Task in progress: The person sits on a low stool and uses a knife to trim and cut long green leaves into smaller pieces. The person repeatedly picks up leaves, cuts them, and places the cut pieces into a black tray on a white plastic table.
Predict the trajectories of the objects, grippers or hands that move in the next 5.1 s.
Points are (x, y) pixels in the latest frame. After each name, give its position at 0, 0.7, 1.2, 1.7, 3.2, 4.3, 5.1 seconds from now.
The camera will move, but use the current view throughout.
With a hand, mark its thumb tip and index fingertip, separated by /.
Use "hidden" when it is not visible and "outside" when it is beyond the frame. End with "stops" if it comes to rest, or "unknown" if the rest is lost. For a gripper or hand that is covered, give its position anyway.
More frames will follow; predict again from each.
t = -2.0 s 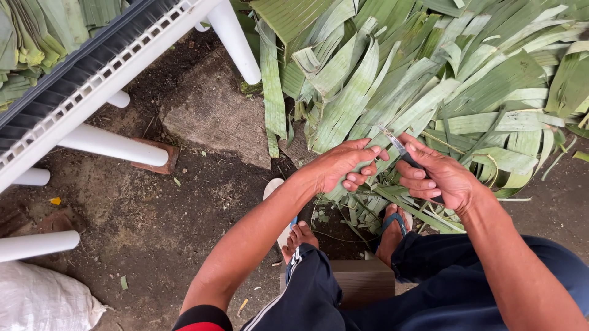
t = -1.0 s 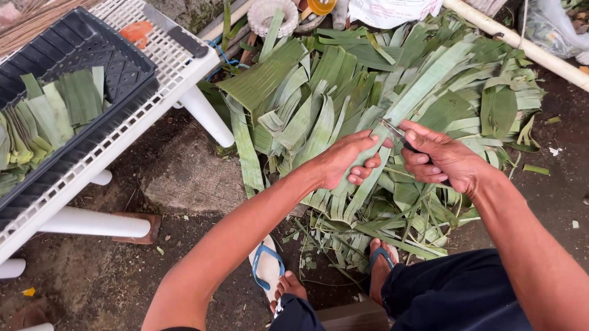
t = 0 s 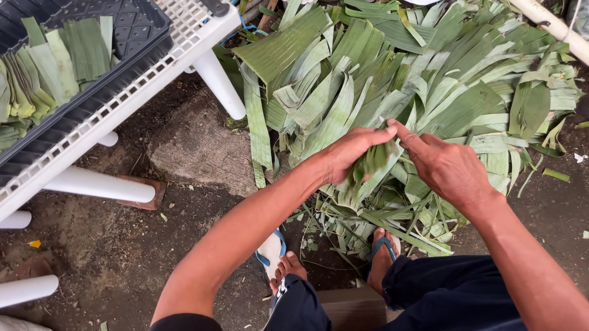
small black-handled knife: (411, 140) (384, 135) (364, 145) hidden (325, 164) (387, 136) (442, 151)
bunch of narrow green leaf strips: (372, 161) (344, 173) (330, 183) (268, 214) (302, 162) (359, 143) (418, 144)
stack of wide green leaf pieces: hidden hidden hidden hidden hidden (280, 157) (201, 132)
left hand: (395, 132)/(396, 153) (369, 143)/(374, 154) (354, 158)/(365, 174) (281, 183)/(302, 186) (293, 137)/(306, 129) (255, 133)/(289, 128) (199, 133)/(199, 108)
right hand: (415, 150)/(394, 120) (389, 149)/(385, 110) (376, 157)/(365, 116) (430, 146)/(406, 122) (306, 158)/(308, 174) (353, 140)/(355, 145) (413, 142)/(411, 163)

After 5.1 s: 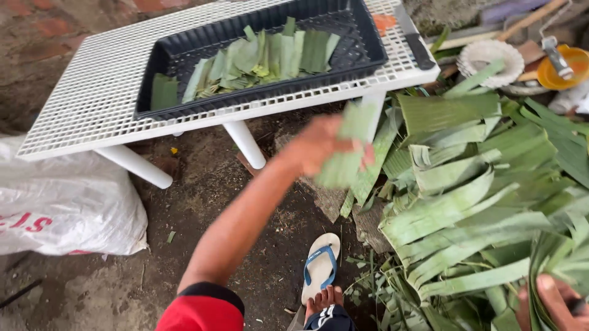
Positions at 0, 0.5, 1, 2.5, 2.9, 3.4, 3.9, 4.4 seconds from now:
small black-handled knife: (580, 306) (572, 304) (549, 299) (478, 257) (498, 274) (474, 279) (467, 279) (450, 293)
bunch of narrow green leaf strips: (549, 280) (540, 272) (507, 282) (431, 248) (432, 248) (425, 254) (418, 254) (393, 232)
stack of wide green leaf pieces: (348, 145) (269, 45) hidden (265, 66) stops
left hand: (360, 146)/(366, 128) (276, 40)/(248, 23) (335, 43)/(332, 37) (410, 225)/(416, 224) (414, 211)/(430, 219) (433, 255)/(430, 249) (416, 248)/(414, 243) (400, 231)/(399, 227)
right hand: (544, 274)/(528, 293) (538, 276)/(515, 299) (507, 275)/(506, 284) (446, 247)/(452, 252) (461, 264)/(484, 274) (439, 270)/(444, 278) (444, 276)/(446, 286) (424, 289)/(424, 305)

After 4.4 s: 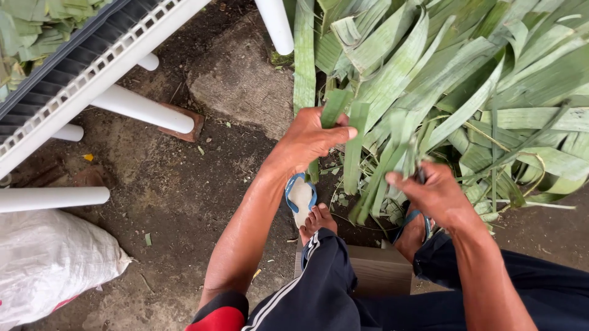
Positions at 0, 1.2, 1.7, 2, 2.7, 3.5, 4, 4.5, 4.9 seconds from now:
small black-handled knife: (419, 170) (394, 169) (421, 132) (439, 129) (448, 125) (448, 130) (469, 126) (429, 133) (420, 133)
bunch of narrow green leaf strips: (345, 138) (331, 111) (369, 151) (377, 144) (378, 141) (385, 140) (384, 136) (378, 149) (376, 151)
left hand: (351, 135)/(349, 130) (336, 98)/(328, 98) (380, 142)/(372, 138) (363, 136)/(382, 123) (389, 142)/(375, 129) (398, 144)/(388, 125) (379, 126)/(387, 117) (379, 128)/(380, 118) (385, 131)/(385, 119)
right hand: (394, 179)/(400, 193) (412, 142)/(375, 139) (383, 139)/(393, 123) (399, 138)/(403, 128) (406, 128)/(417, 126) (407, 127)/(420, 127) (427, 117)/(440, 117) (389, 133)/(403, 127) (383, 137)/(398, 135)

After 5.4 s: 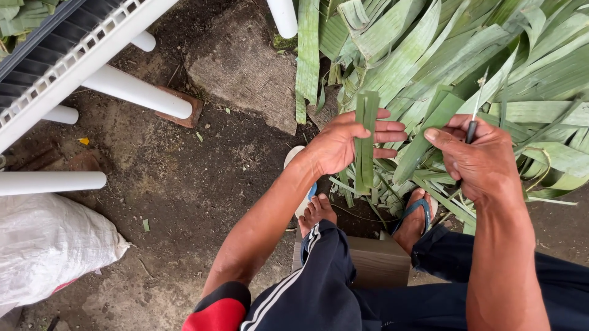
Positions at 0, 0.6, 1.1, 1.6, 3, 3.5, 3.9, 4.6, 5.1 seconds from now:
small black-handled knife: (471, 130) (435, 126) (446, 129) (416, 133) (426, 126) (412, 134) (415, 153) (426, 165) (387, 142)
bunch of narrow green leaf strips: (391, 140) (384, 147) (383, 147) (376, 149) (375, 148) (375, 156) (371, 166) (405, 103) (345, 74)
left hand: (372, 134)/(392, 118) (388, 140)/(395, 121) (385, 131)/(391, 117) (374, 116)/(381, 113) (402, 159)/(382, 157) (400, 166)/(385, 135) (403, 181)/(396, 171) (320, 90)/(336, 91) (376, 88)/(363, 50)
right hand: (430, 132)/(446, 131) (398, 132)/(417, 112) (409, 129)/(427, 131) (383, 137)/(395, 137) (417, 133)/(412, 142) (413, 145)/(408, 121) (389, 162)/(392, 146) (420, 137)/(416, 139) (369, 124)/(367, 127)

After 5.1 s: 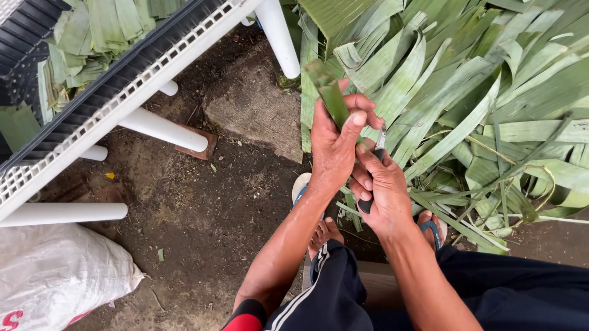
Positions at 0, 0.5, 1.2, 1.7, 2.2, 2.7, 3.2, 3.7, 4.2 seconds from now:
small black-handled knife: (376, 158) (389, 196) (418, 171) (425, 185) (429, 208) (434, 238) (436, 237) (463, 199) (433, 176)
bunch of narrow green leaf strips: (333, 103) (360, 104) (341, 110) (347, 123) (374, 131) (409, 144) (401, 142) (381, 129) (358, 113)
left hand: (359, 112)/(346, 83) (376, 115)/(394, 111) (339, 107)/(364, 116) (326, 95)/(362, 90) (360, 83)/(395, 89) (402, 95)/(432, 107) (396, 97)/(426, 108) (376, 88)/(397, 95) (350, 97)/(371, 100)
right hand: (359, 144)/(359, 147) (378, 188)/(367, 183) (388, 175)/(391, 155) (386, 187)/(407, 160) (412, 234)/(413, 215) (440, 246)/(445, 218) (433, 252)/(440, 221) (467, 226)/(436, 181) (391, 175)/(390, 178)

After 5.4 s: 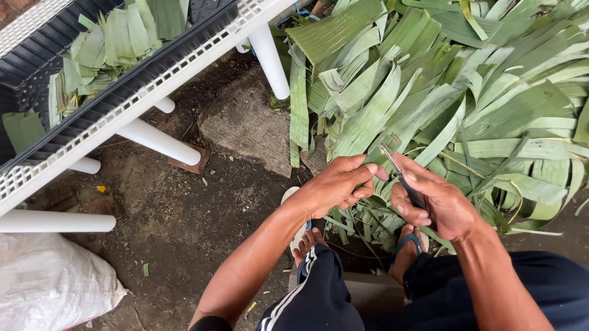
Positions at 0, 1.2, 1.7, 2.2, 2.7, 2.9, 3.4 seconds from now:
small black-handled knife: (407, 182) (381, 171) (382, 174) (417, 176) (450, 178) (374, 178) (375, 165)
bunch of narrow green leaf strips: (364, 170) (358, 179) (360, 188) (337, 197) (319, 177) (327, 164) (237, 126)
left hand: (373, 167)/(385, 177) (371, 154)/(378, 178) (370, 168)/(377, 189) (340, 187)/(340, 210) (321, 150)/(329, 158) (325, 144)/(335, 150) (230, 101)/(256, 118)
right hand: (411, 179)/(392, 155) (392, 181)/(373, 156) (386, 188)/(394, 147) (525, 150)/(533, 178) (427, 177)/(417, 175) (347, 183)/(343, 182) (352, 178)/(345, 174)

